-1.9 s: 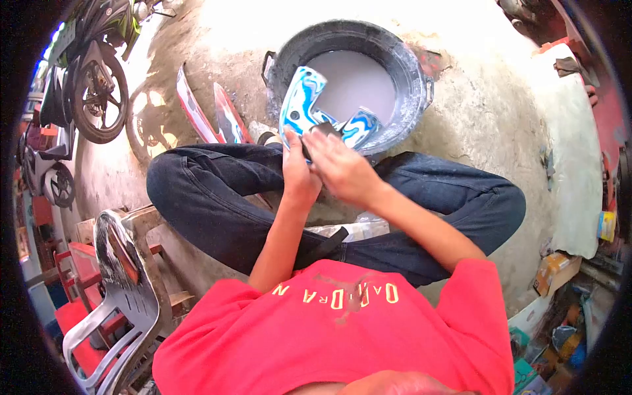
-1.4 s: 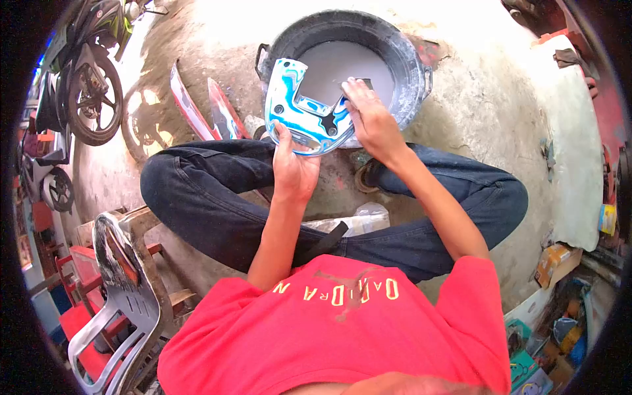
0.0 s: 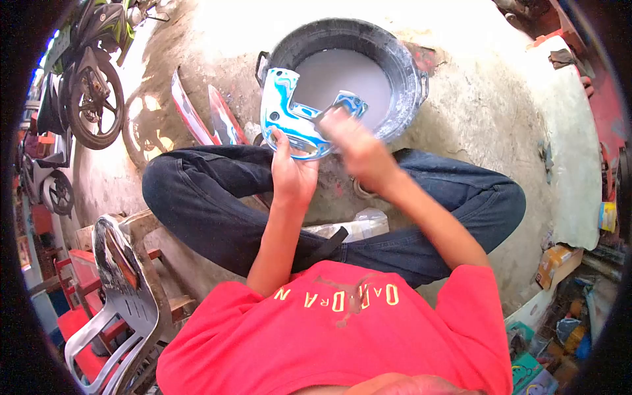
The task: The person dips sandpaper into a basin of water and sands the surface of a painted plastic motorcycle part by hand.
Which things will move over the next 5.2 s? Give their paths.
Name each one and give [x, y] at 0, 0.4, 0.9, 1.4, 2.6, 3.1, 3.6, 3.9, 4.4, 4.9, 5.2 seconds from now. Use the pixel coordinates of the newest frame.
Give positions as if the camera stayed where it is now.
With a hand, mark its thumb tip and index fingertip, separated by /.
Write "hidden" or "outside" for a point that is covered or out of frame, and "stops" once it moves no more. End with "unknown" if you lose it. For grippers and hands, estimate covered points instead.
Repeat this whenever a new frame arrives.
blue and white U-shaped plastic motorcycle part: [302, 126] [299, 119] [312, 118] [304, 111] [308, 115] [311, 114] [310, 117] [317, 116] [317, 110] [331, 109] [323, 104]
dark grey piece of sandpaper: [332, 118] [314, 140] [363, 96] [319, 119] [324, 122] [357, 88] [324, 130] [340, 108] [338, 105] [296, 55] [304, 75]
left hand: [277, 129]/[293, 112] [281, 126]/[298, 112] [285, 123]/[294, 107] [289, 113]/[304, 97] [290, 119]/[301, 105] [283, 117]/[294, 101] [292, 118]/[307, 104] [310, 123]/[320, 106] [314, 122]/[328, 105] [292, 90]/[312, 80] [291, 85]/[305, 76]
right hand: [345, 141]/[328, 121] [336, 159]/[313, 138] [366, 120]/[357, 94] [348, 133]/[328, 110] [341, 146]/[325, 125] [365, 110]/[352, 89] [339, 154]/[324, 132] [335, 129]/[334, 105] [336, 129]/[334, 104] [329, 76]/[294, 62] [324, 90]/[299, 67]

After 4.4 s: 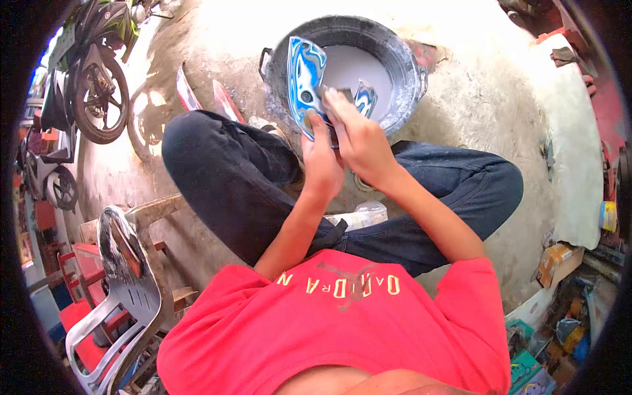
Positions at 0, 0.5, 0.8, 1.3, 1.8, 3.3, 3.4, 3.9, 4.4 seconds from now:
blue and white U-shaped plastic motorcycle part: [316, 102] [329, 100] [322, 95] [341, 85] [329, 99] [328, 84] [316, 74] [305, 81] [275, 79]
dark grey piece of sandpaper: [336, 97] [296, 50] [304, 69] [340, 24] [309, 68] [322, 29] [295, 69] [303, 57] [297, 75]
left hand: [313, 112]/[326, 97] [292, 83]/[311, 73] [291, 78]/[305, 69] [315, 69]/[330, 66] [310, 87]/[319, 78] [320, 92]/[321, 73] [316, 92]/[315, 75] [299, 87]/[301, 71] [265, 87]/[264, 71]
right hand: [334, 119]/[332, 96] [326, 70]/[293, 57] [322, 82]/[299, 61] [354, 38]/[330, 20] [332, 80]/[304, 65] [343, 51]/[320, 36] [318, 90]/[290, 74] [323, 78]/[305, 61] [324, 92]/[297, 78]

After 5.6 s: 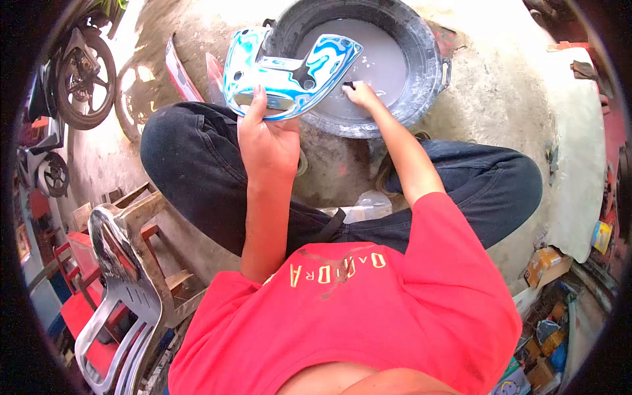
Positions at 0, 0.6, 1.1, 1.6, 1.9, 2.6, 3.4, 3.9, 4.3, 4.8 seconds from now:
blue and white U-shaped plastic motorcycle part: [275, 78] [274, 81] [299, 50] [316, 50] [324, 52] [311, 52] [299, 53] [298, 51] [322, 58] [365, 87]
dark grey piece of sandpaper: [350, 86] [363, 65] [327, 49] [379, 16] [373, 27] [361, 28] [322, 73] [353, 35] [386, 34] [365, 12]
left hand: [257, 89]/[256, 72] [257, 88]/[255, 69] [274, 41]/[282, 24] [296, 50]/[304, 32] [306, 51]/[312, 33] [285, 51]/[297, 35] [279, 53]/[282, 33] [272, 51]/[282, 33] [311, 52]/[320, 39] [364, 80]/[365, 70]
right hand: [344, 88]/[349, 88] [355, 52]/[358, 53] [345, 68]/[322, 43] [391, 39]/[371, 19] [382, 42]/[367, 23] [372, 51]/[353, 35] [354, 96]/[318, 76] [377, 62]/[347, 38] [396, 18]/[392, 22] [389, 40]/[367, 14]

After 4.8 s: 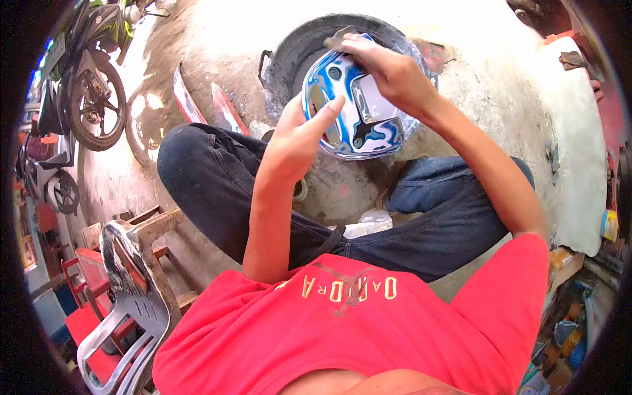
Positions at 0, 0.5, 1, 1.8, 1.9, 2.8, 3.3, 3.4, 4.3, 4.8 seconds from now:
blue and white U-shaped plastic motorcycle part: [346, 107] [338, 105] [337, 103] [322, 92] [309, 83] [285, 89] [285, 86] [286, 87] [284, 86] [298, 83]
dark grey piece of sandpaper: [342, 40] [315, 80] [357, 33] [359, 38] [339, 59] [327, 76] [309, 109] [322, 88] [316, 97] [347, 54]
left hand: [343, 100]/[345, 91] [340, 101]/[333, 83] [341, 102]/[335, 84] [315, 87]/[308, 67] [302, 80]/[292, 62] [270, 83]/[263, 73] [271, 82]/[266, 71] [272, 82]/[266, 70] [269, 83]/[264, 72] [269, 86]/[276, 73]
right hand: [365, 62]/[343, 42] [342, 104]/[316, 79] [370, 60]/[353, 39] [376, 63]/[359, 39] [358, 83]/[343, 56] [355, 89]/[333, 79] [337, 124]/[317, 112] [348, 101]/[333, 90] [348, 105]/[329, 91] [361, 79]/[343, 62]

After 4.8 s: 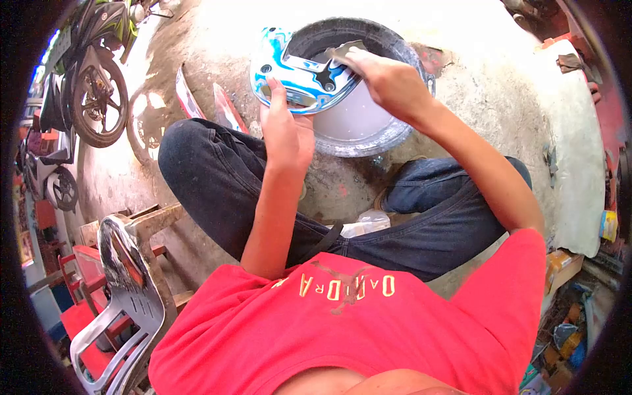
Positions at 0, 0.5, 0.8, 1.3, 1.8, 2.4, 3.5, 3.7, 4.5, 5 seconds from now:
blue and white U-shaped plastic motorcycle part: [298, 79] [297, 79] [293, 80] [294, 81] [286, 82] [284, 81] [287, 78] [292, 79] [294, 76] [286, 76]
dark grey piece of sandpaper: [346, 52] [315, 92] [309, 92] [348, 51] [317, 90] [368, 61] [375, 55] [380, 48] [326, 59] [319, 76]
left hand: [271, 81]/[278, 70] [277, 88]/[281, 76] [274, 85]/[281, 74] [270, 87]/[274, 75] [266, 84]/[272, 70] [261, 81]/[262, 70] [265, 80]/[266, 68] stops
right hand: [359, 76]/[342, 60] [342, 104]/[321, 92] [337, 103]/[318, 88] [363, 74]/[344, 57] [343, 104]/[325, 93] [380, 68]/[377, 64] [363, 48]/[369, 41] [374, 46]/[379, 37] [339, 78]/[326, 55] [332, 102]/[312, 76]

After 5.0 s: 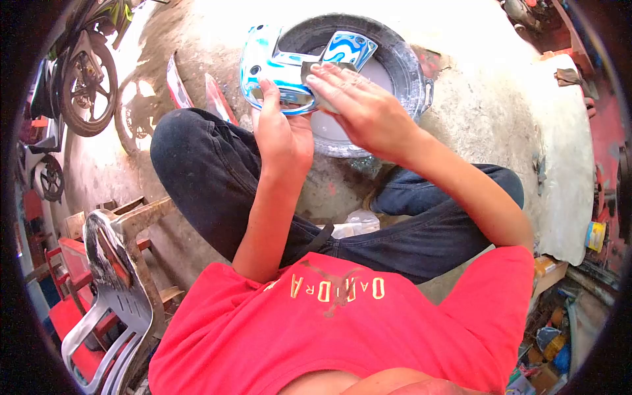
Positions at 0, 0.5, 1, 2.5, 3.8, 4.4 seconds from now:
dark grey piece of sandpaper: [324, 77] [345, 46] [343, 48] [337, 65] [341, 56] [324, 78]
right hand: [335, 105]/[317, 76] [350, 73]/[344, 48] [352, 77]/[344, 51] [348, 94]/[335, 67] [359, 81]/[343, 57] [341, 106]/[324, 81]

